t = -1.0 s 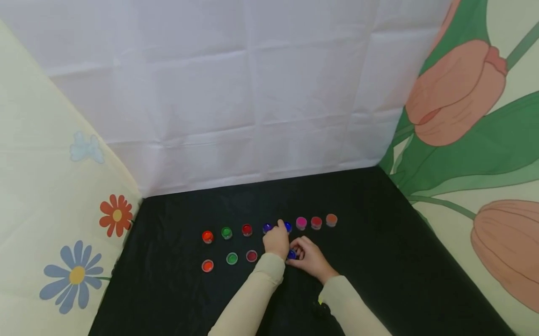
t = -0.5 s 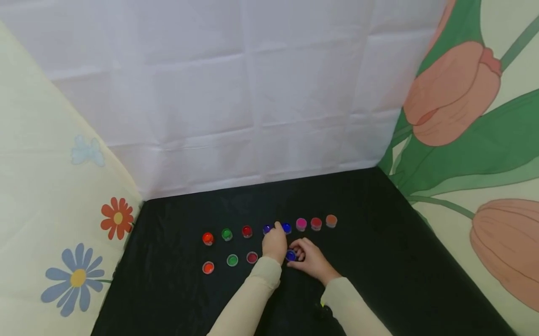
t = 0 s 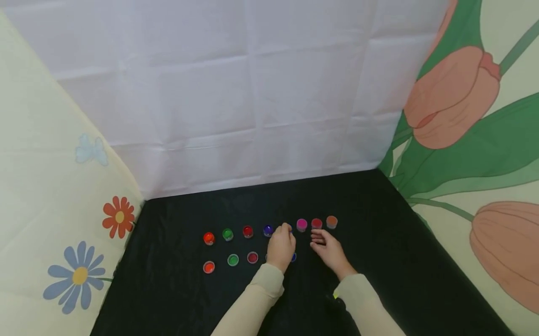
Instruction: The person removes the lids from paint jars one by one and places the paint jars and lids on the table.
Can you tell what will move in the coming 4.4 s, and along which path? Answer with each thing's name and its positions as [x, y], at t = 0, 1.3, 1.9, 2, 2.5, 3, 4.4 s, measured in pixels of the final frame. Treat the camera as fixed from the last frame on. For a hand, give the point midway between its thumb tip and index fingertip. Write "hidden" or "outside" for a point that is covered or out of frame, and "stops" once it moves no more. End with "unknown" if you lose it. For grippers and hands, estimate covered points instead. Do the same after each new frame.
magenta paint jar: [302, 227] [303, 237] stops
magenta jar lid: [302, 223] [303, 233] stops

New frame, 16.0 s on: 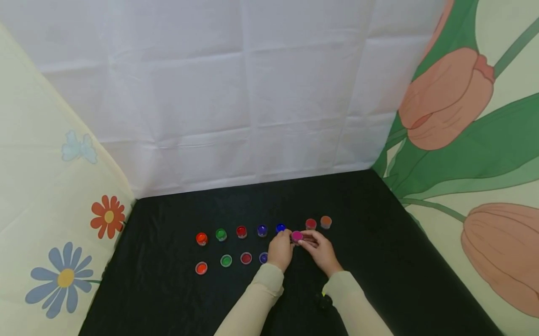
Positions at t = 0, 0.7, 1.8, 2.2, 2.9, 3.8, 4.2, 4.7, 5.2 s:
magenta paint jar: [296, 239] [297, 239] [296, 239] [297, 239] [298, 239] [299, 231] stops
magenta jar lid: [297, 235] [298, 236] [298, 234] [300, 233] [311, 236] [305, 259] stops
right hand: [311, 238] [310, 238] [311, 235] [312, 234] [322, 237] [312, 259] [311, 264] [311, 264] [316, 256]

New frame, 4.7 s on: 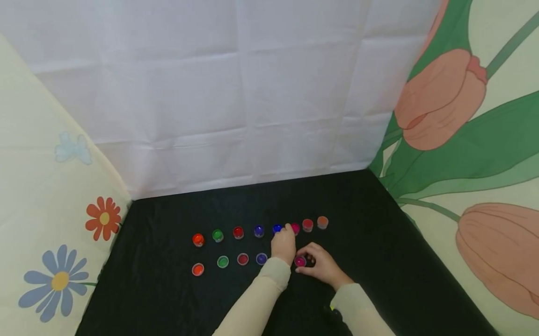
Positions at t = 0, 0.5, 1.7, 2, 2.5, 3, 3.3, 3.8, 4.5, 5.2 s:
rose-red paint jar with lid: [307, 225] [307, 225] [308, 226] [311, 232] [311, 237] stops
left hand: [301, 235] [304, 237] [318, 231] stops
right hand: [307, 264] [312, 256] [325, 230] [327, 233] [325, 239] stops

